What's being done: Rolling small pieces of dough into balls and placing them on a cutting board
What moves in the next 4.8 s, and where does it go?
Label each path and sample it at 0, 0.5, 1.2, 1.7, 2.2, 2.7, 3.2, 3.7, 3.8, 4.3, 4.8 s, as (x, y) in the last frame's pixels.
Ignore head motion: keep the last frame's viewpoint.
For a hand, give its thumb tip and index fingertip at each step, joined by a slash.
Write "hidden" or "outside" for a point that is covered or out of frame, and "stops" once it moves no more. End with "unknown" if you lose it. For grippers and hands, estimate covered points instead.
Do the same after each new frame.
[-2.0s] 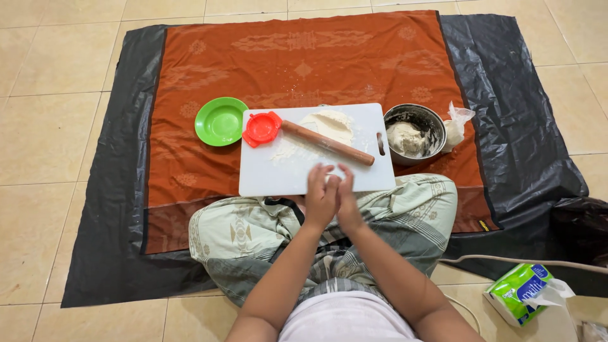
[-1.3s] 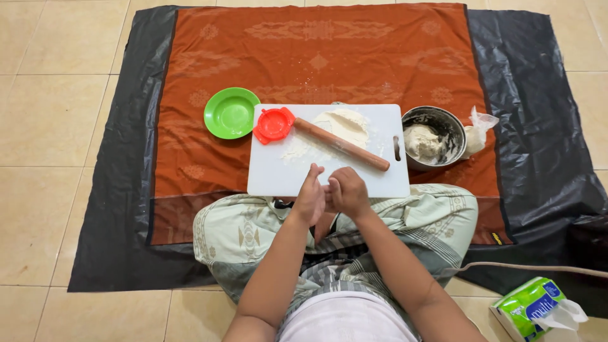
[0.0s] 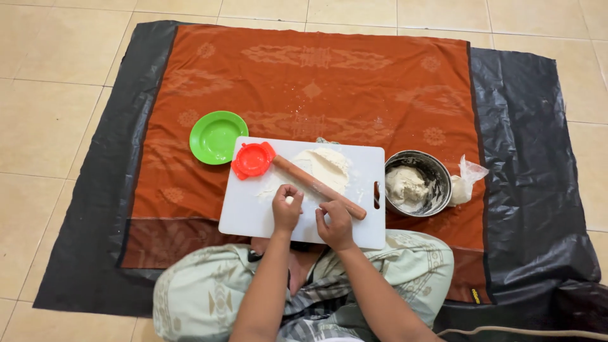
small piece of dough: (289, 199) (299, 202) (255, 191) hidden hidden hidden (234, 195) (224, 200) (223, 199) (267, 185) (306, 191)
white cutting board: (306, 192) (306, 192) (306, 192) (314, 185) (315, 183) (315, 181) (314, 185) stops
left hand: (300, 193)/(296, 193) (313, 201)/(306, 199) (264, 185)/(261, 182) (243, 185)/(236, 172) (241, 180)/(237, 170) (240, 179)/(236, 172) (238, 180)/(237, 174) (225, 189)/(237, 175) (222, 191)/(234, 175) (275, 185)/(272, 178) (216, 163)/(219, 165)
right hand: (316, 208)/(318, 206) (308, 209)/(314, 206) (373, 194)/(380, 195) (382, 190)/(390, 194) (385, 193)/(383, 188) (410, 184)/(380, 178) (396, 182)/(388, 201) (393, 180)/(388, 202) (399, 186)/(376, 192) (386, 194)/(384, 190) (401, 194)/(378, 189)

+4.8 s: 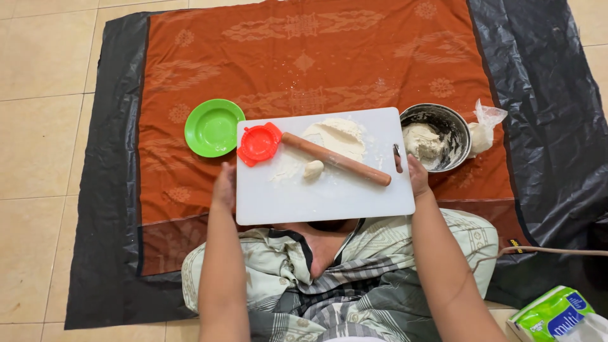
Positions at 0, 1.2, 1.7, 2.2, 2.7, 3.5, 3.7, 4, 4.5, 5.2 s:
small piece of dough: (313, 169) (313, 169) (313, 169) (313, 169) (318, 179) (329, 199) (342, 198) (361, 197) hidden hidden
left hand: (214, 162)/(218, 163) (235, 173)/(235, 171) (238, 172)/(237, 169) (235, 173)/(233, 170) (328, 184)/(326, 170) (320, 178)/(326, 183) (327, 188)/(326, 177) (322, 193)/(325, 189) (314, 176)/(323, 189) (330, 198)/(339, 192)
right hand: (415, 154)/(389, 154) (416, 148)/(406, 164) (409, 151)/(395, 152) (401, 159)/(409, 154) (362, 185)/(366, 176) (332, 208)/(327, 189) (342, 184)/(336, 192) (346, 183)/(351, 185) (349, 213)/(333, 196) (345, 194)/(344, 192)

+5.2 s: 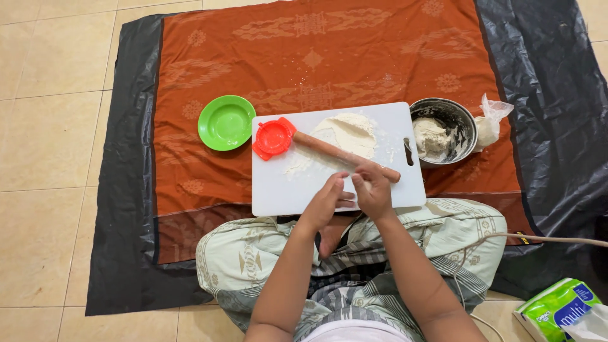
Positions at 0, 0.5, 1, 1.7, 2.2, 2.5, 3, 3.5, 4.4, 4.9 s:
wooden rolling pin: (347, 157) (347, 157) (347, 157) (354, 133) (363, 122) (362, 129) stops
left hand: (339, 177)/(347, 173) (347, 168)/(346, 157) (333, 158)/(355, 166) (311, 169)/(310, 169) (310, 169)/(310, 169) stops
right hand: (353, 174)/(352, 173) (375, 187)/(360, 164) (342, 190)/(334, 165) (370, 147)/(370, 141) (377, 136)/(377, 122) (372, 137)/(372, 130) (376, 143)/(380, 127) (382, 143)/(385, 128) (377, 146)/(384, 129) (342, 152)/(351, 126)

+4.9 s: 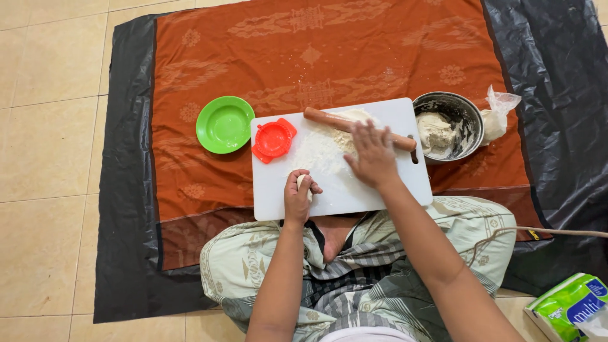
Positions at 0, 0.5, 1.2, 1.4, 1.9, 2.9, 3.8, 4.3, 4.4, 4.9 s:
small piece of dough: (304, 183) (304, 183) (301, 184) (301, 189) (271, 186) stops
left hand: (307, 176)/(307, 172) (309, 176)/(309, 173) (302, 176)/(305, 172) (297, 176)/(301, 172) (268, 174)/(268, 171) (256, 177)/(259, 172) (257, 178)/(259, 172) (257, 179)/(262, 171) stops
right hand: (343, 154)/(352, 127) (331, 166)/(336, 137) (331, 184)/(340, 156) (335, 182)/(348, 154) (291, 185)/(308, 160) (326, 186)/(347, 161) (316, 206)/(326, 175) (284, 209)/(292, 177) (296, 200)/(310, 172) (320, 186)/(345, 162)

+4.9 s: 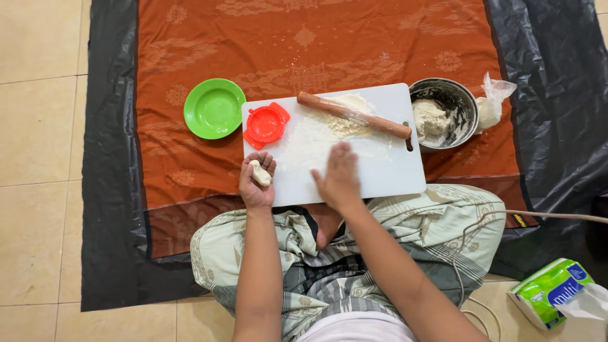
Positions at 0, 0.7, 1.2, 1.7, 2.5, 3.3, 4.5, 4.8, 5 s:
right hand: (310, 170)/(336, 146) (318, 170)/(346, 146) (328, 194)/(338, 162) (280, 185)/(294, 154) (326, 180)/(327, 150) (301, 218)/(290, 188) (296, 193)/(306, 161) (348, 169)/(371, 145) (331, 167)/(363, 148)

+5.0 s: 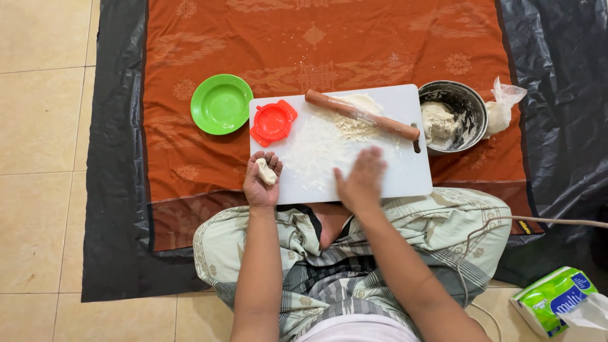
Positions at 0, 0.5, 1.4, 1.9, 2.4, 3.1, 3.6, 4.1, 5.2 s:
small piece of dough: (266, 172) (264, 172) (267, 172) (266, 174) (268, 173) (272, 171) (301, 174) (297, 178) hidden
left hand: (254, 164)/(260, 153) (253, 164)/(258, 154) (255, 164)/(260, 154) (256, 165)/(260, 155) (259, 162)/(263, 154) (270, 160)/(269, 152) (297, 160)/(304, 166) (292, 162)/(292, 157) (349, 169)/(352, 166)
right hand: (333, 167)/(365, 149) (349, 174)/(377, 151) (351, 170)/(383, 154) (343, 168)/(365, 145) (339, 170)/(359, 146) (408, 151)/(425, 144) (333, 184)/(351, 158) (328, 182)/(342, 153) (375, 160)/(370, 182)

